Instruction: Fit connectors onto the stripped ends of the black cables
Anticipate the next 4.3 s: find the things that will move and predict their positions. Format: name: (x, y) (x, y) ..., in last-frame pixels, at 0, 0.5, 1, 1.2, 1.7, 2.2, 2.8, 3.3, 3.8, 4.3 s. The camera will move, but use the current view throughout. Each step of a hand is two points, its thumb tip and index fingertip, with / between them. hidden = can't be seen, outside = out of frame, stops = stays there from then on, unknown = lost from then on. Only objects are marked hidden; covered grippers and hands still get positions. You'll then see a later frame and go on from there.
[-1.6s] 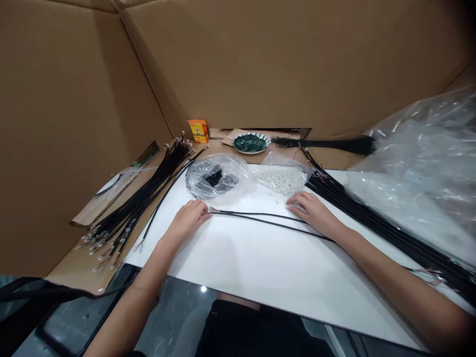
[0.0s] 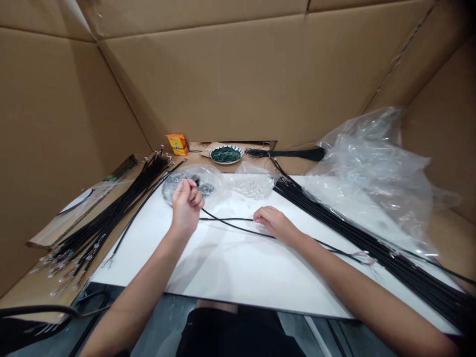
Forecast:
black cable with stripped ends: (268, 235) (221, 243) (200, 251) (162, 267) (182, 275) (188, 284) (183, 275) (182, 273) (183, 272) (190, 263)
small black sleeve: hidden hidden hidden hidden hidden hidden hidden (190, 180) (235, 203) (234, 210)
left hand: (190, 180)/(194, 188) (216, 206)/(207, 214) (195, 214)/(184, 222) (173, 202)/(166, 210) (205, 204)/(204, 217) (231, 220)/(234, 223) (230, 220)/(236, 223) (228, 218)/(232, 224) (225, 213)/(226, 223) (227, 210)/(231, 220)
right hand: (258, 218)/(256, 223) (257, 225)/(256, 226) (263, 227)/(253, 226) (267, 225)/(255, 225) (254, 226)/(246, 222) (196, 182)/(191, 185) (184, 194)/(186, 193) (187, 180)/(188, 182) (235, 202)/(233, 200) (234, 210)/(236, 208)

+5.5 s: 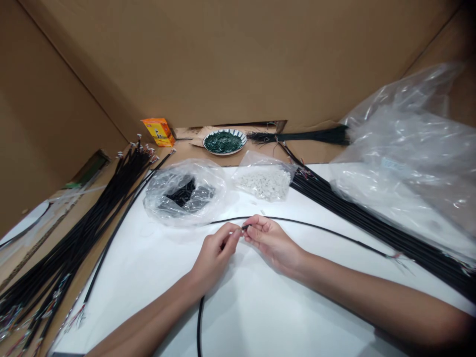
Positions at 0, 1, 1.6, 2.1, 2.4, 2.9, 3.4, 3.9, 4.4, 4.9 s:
black cable with stripped ends: (199, 322) (198, 330) (196, 332) (199, 329) (193, 333) (193, 338) (194, 336) (193, 330) (199, 326) (199, 325)
small black sleeve: (245, 228) (245, 232) (233, 245) (235, 239) (237, 239) (241, 243) (241, 244) (243, 239) (243, 236) (244, 235)
left hand: (239, 232)/(240, 240) (240, 239)/(243, 244) (235, 256)/(234, 227) (233, 245)/(233, 256) (230, 247)/(232, 258) (237, 248)/(234, 265) (240, 248)/(236, 265) (240, 236)/(240, 243) (240, 236)/(239, 249) (241, 236)/(231, 252)
right hand: (247, 229)/(247, 225) (245, 234)/(249, 231) (239, 242)/(238, 239) (242, 235)/(242, 233) (243, 237)/(240, 237) (244, 245)/(243, 243) (243, 247)/(241, 246) (243, 240)/(238, 227) (246, 231)/(246, 237) (249, 228)/(249, 234)

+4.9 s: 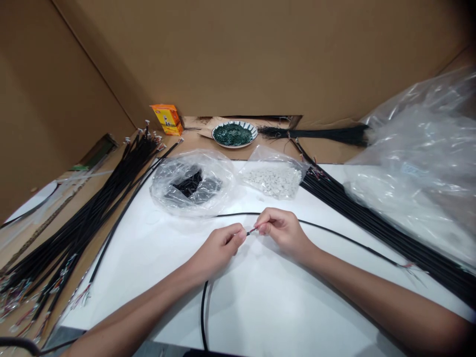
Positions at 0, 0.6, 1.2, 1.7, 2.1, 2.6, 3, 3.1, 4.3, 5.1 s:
small black sleeve: (251, 231) (252, 226) (247, 221) (252, 218) (254, 218) (253, 221) (254, 223) (253, 224) (253, 226) (242, 239)
left hand: (248, 232)/(237, 247) (242, 227)/(243, 239) (242, 224)/(241, 237) (247, 222)/(249, 231) (247, 223)/(251, 226) (245, 228)/(248, 233) (243, 232)/(246, 235) (244, 234)/(247, 233) (245, 233)/(245, 244) (234, 223)/(241, 223)
right hand: (257, 225)/(256, 230) (257, 224)/(257, 227) (253, 219)/(250, 210) (255, 217)/(252, 211) (259, 216)/(252, 211) (255, 219)/(253, 214) (255, 218)/(254, 215) (256, 219)/(254, 215) (255, 222)/(255, 219) (245, 239)/(246, 238)

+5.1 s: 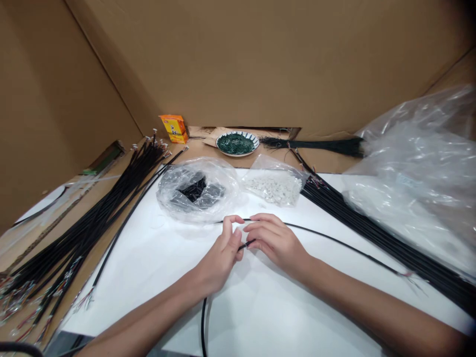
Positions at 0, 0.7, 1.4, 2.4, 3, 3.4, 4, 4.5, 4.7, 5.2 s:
black cable with stripped ends: (203, 322) (204, 328) (213, 315) (209, 326) (296, 338) (324, 267) (304, 257) (321, 264) (318, 259) (303, 262)
small black sleeve: (246, 244) (239, 243) (232, 243) hidden hidden hidden hidden hidden hidden hidden
small white connector: hidden hidden hidden hidden hidden hidden hidden hidden (231, 209) (231, 223)
left hand: (239, 228)/(244, 228) (244, 228)/(250, 236) (234, 218)/(239, 227) (249, 228)/(244, 234) (228, 173)/(230, 185) (204, 185)/(205, 195) (209, 202)/(210, 208) (229, 222)/(228, 226) (225, 219)/(224, 220) (209, 214)/(213, 219)
right hand: (249, 244)/(250, 243) (248, 249)/(248, 255) (251, 237)/(247, 225) (284, 253)/(284, 255) (266, 285)/(263, 280) (322, 255)/(336, 273) (300, 226)/(295, 229) (235, 211)/(233, 206) (236, 206)/(233, 204) (232, 215)/(229, 217)

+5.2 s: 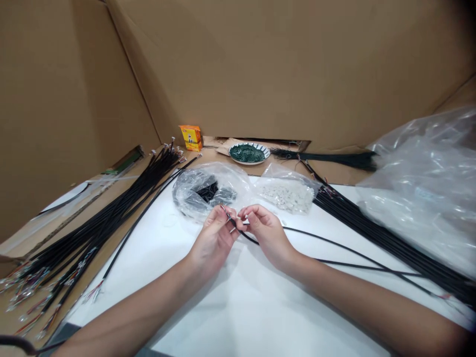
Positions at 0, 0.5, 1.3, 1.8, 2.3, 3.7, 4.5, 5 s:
black cable with stripped ends: (324, 262) (276, 258) (274, 260) (276, 259) (271, 260) (266, 258) (245, 228) (244, 228)
left hand: (226, 208)/(228, 216) (235, 219)/(233, 232) (219, 213)/(231, 231) (250, 229)/(251, 213) (251, 227)/(241, 230) (235, 216)/(235, 215) (243, 223)/(237, 226) (241, 221)/(237, 223)
right hand: (248, 212)/(244, 217) (253, 219)/(252, 214) (250, 227)/(249, 227) (253, 218)/(250, 215) (246, 227)/(246, 224) (243, 234)/(245, 247) (245, 230)/(246, 232) (246, 229)/(246, 236)

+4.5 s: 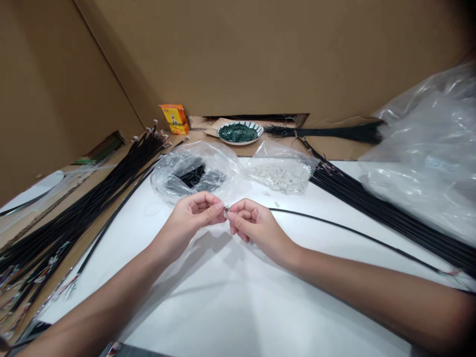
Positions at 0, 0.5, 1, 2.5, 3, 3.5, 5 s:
black cable with stripped ends: (229, 211) (228, 211) (229, 209) (228, 209) (228, 210) (225, 215) (371, 284)
small white connector: (225, 209) (222, 205) (223, 207) (221, 206) (222, 208) (210, 214) hidden
left hand: (225, 205)/(221, 210) (223, 203)/(220, 206) (220, 200)/(217, 204) (222, 200)/(217, 206) (225, 204)/(221, 212) (211, 214)/(208, 227) (159, 229)/(159, 236)
right hand: (228, 213)/(231, 216) (229, 212)/(232, 220) (230, 209)/(231, 217) (229, 210)/(230, 217) (228, 212)/(230, 219) (223, 218)/(229, 223) (230, 243)/(232, 246)

